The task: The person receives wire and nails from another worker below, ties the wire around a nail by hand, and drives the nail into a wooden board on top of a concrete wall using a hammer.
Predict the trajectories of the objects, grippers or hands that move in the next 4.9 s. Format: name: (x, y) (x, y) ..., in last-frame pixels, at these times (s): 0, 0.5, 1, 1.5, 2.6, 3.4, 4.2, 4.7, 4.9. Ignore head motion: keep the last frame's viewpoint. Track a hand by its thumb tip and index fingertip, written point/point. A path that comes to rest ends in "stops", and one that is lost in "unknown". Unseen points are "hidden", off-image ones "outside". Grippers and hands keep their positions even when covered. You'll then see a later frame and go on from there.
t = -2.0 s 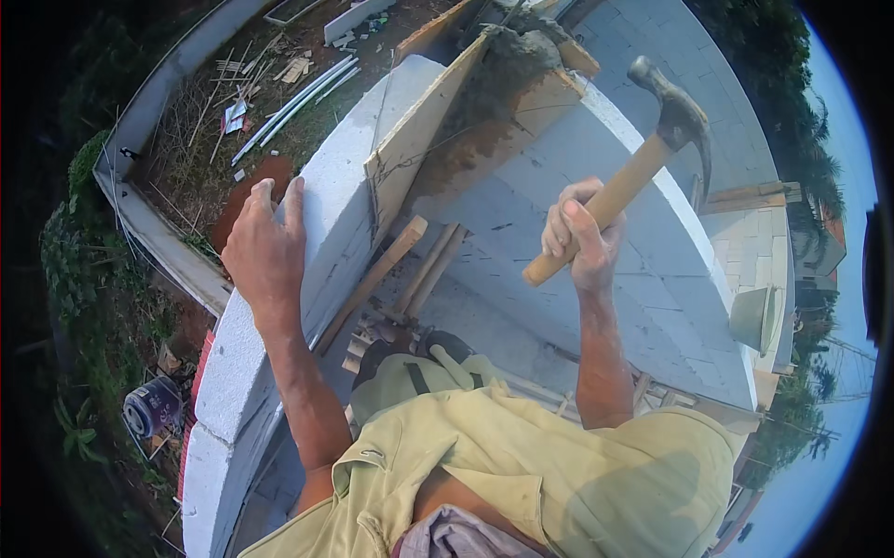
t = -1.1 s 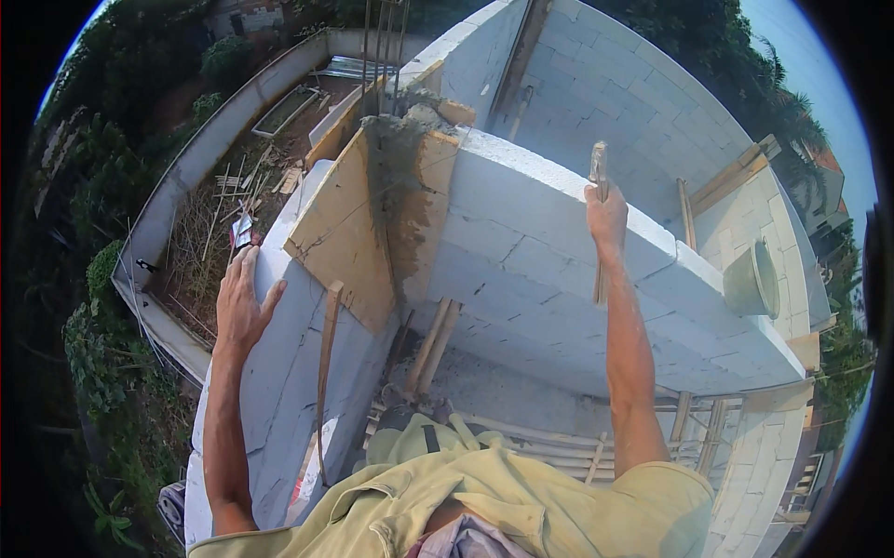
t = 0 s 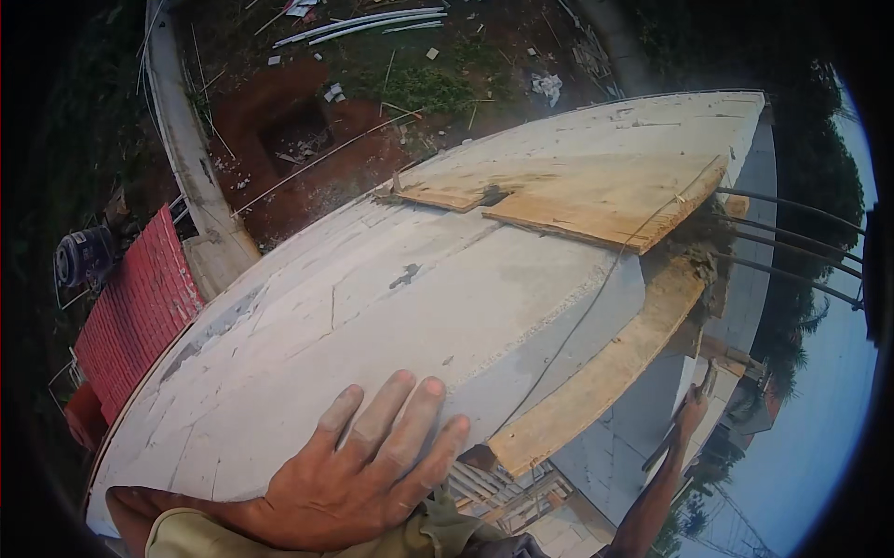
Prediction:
claw hammer with wooden handle: (684, 416) (688, 415) (689, 413) (693, 413) (684, 411) (669, 389) (409, 473) (381, 464) (414, 447)
left hand: (420, 468)/(451, 429) (444, 498)/(460, 428) (438, 488)/(464, 440) (440, 487)/(464, 444) (373, 458)/(431, 418) (454, 471)/(482, 425) (456, 466)/(431, 443) (451, 464)/(427, 442) (444, 453)/(425, 432)
right hand: (693, 383)/(687, 389) (695, 387)/(689, 397) (693, 386)/(688, 396) (695, 385)/(690, 398) (688, 383)/(683, 390) (683, 369)/(685, 363) (408, 475)/(401, 474) (383, 460)/(377, 458) (412, 449)/(405, 444)

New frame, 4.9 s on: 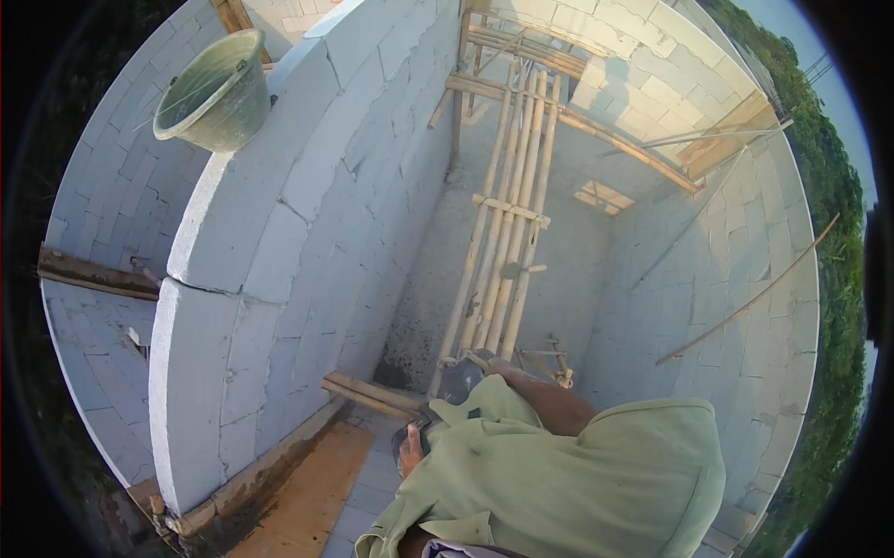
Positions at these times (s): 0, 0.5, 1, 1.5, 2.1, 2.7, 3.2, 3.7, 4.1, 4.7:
claw hammer with wooden handle: (479, 361) (506, 359) (501, 369) (476, 343) (493, 306) hidden hidden hidden hidden hidden
left hand: (416, 428)/(420, 429) (353, 429)/(355, 425) (458, 473)/(459, 473) (393, 414)/(390, 412) (384, 353)/(373, 342) (381, 350)/(369, 343) (368, 342)/(359, 338) (364, 346)/(356, 344) (363, 346)/(355, 344) (363, 350)/(356, 351)
right hand: (477, 370)/(482, 369) (496, 368)/(502, 367) (498, 376)/(504, 369) (475, 350)/(481, 345) (490, 319)/(498, 310) (384, 284)/(387, 279) (376, 277)/(379, 275) stops

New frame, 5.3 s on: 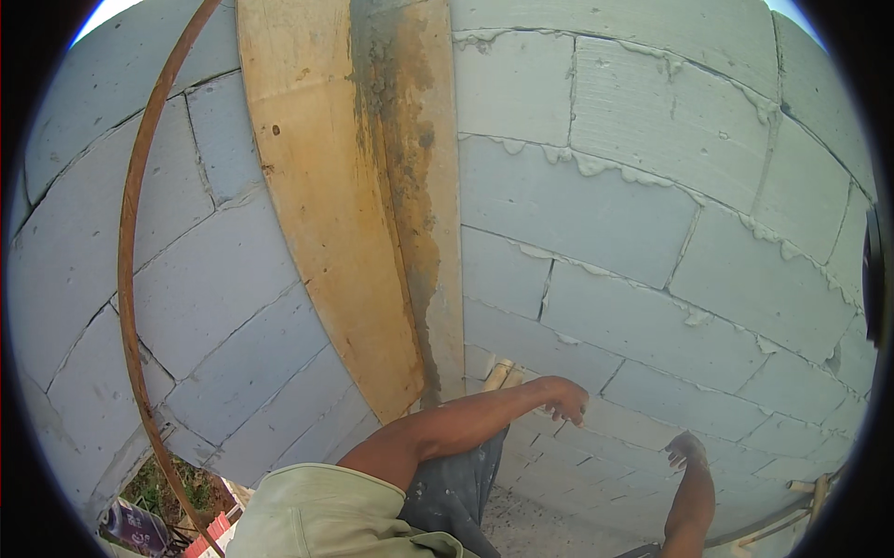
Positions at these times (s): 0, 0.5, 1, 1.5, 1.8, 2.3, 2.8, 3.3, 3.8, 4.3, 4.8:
left hand: (578, 426)/(577, 411) (576, 428)/(574, 415) (579, 434)/(576, 420) (588, 434)/(582, 424) (575, 430)/(568, 419) (571, 429)/(556, 416) (583, 433)/(572, 420) (581, 438)/(573, 425) (570, 431)/(561, 419) stops

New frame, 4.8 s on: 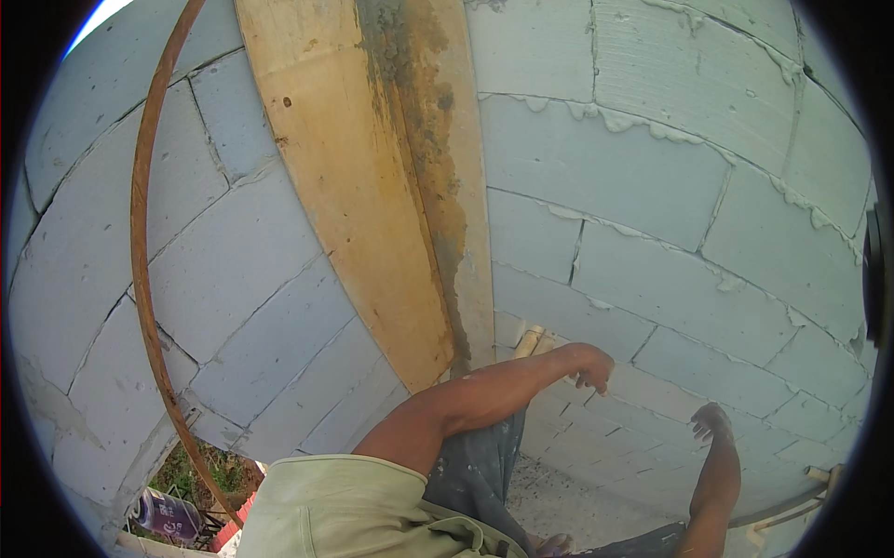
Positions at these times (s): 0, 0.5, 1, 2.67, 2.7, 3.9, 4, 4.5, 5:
left hand: (599, 392)/(591, 383) (601, 395)/(591, 383) (598, 394)/(594, 384) (601, 398)/(601, 382) (600, 398)/(601, 383) (607, 406)/(605, 390) stops

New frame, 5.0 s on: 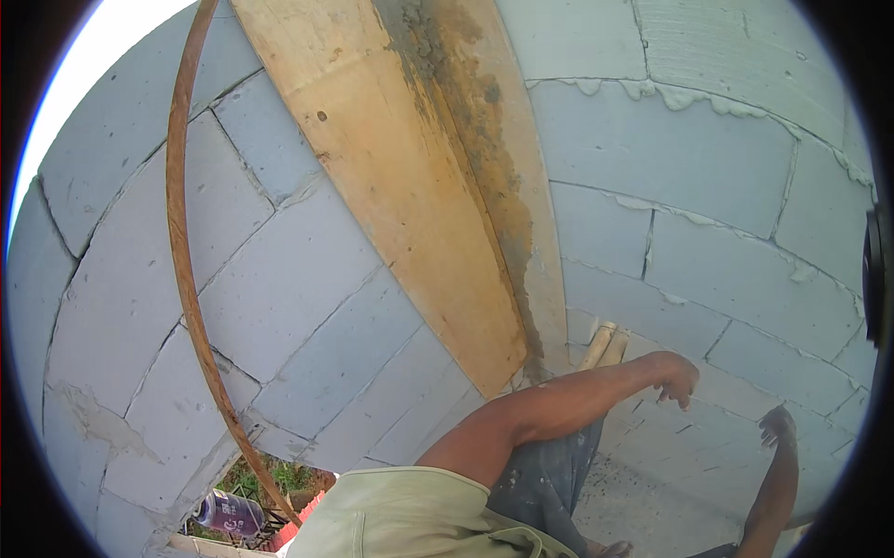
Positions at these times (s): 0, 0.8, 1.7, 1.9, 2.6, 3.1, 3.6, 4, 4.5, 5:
left hand: (681, 408)/(673, 396) (677, 409)/(678, 391) (684, 415)/(686, 399) (690, 425)/(693, 410) (677, 414)/(681, 400) (680, 422)/(683, 410) (680, 420)/(682, 408) (681, 421)/(684, 408) (682, 422)/(686, 408) (688, 429)/(693, 415)
right hand: (765, 423)/(764, 426) (760, 420)/(761, 425) (757, 424)/(761, 421) (764, 430)/(767, 428) (754, 407)/(755, 401) (758, 407)/(759, 401) (756, 410)/(759, 403) (752, 412)/(757, 403) (758, 408)/(758, 401) (765, 420)/(764, 413)

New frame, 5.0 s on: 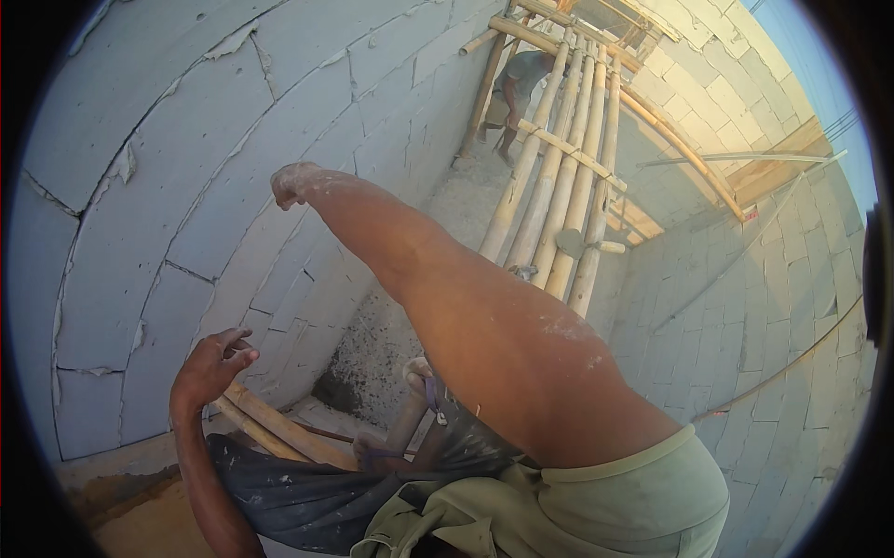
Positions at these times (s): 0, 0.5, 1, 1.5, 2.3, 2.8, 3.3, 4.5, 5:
bundle of thin tie wire: hidden hidden (366, 195) (366, 195) (344, 215) (300, 226) (470, 226) (481, 228) (487, 223)
left hand: (255, 353)/(247, 333) (251, 367)/(243, 347) (271, 385)/(259, 353) (266, 383)/(254, 355) (285, 365)/(272, 346) (306, 310)/(274, 285) (414, 267)/(418, 265) (425, 268)/(428, 273) (423, 259)/(424, 264)
right hand: (295, 204)/(290, 202) (265, 266)/(265, 258) (407, 280)/(404, 271) (440, 203)/(442, 207) (368, 220)/(377, 218) (333, 185)/(334, 215) (535, 173)/(529, 191) (564, 189)/(555, 203) (562, 196)/(543, 195)

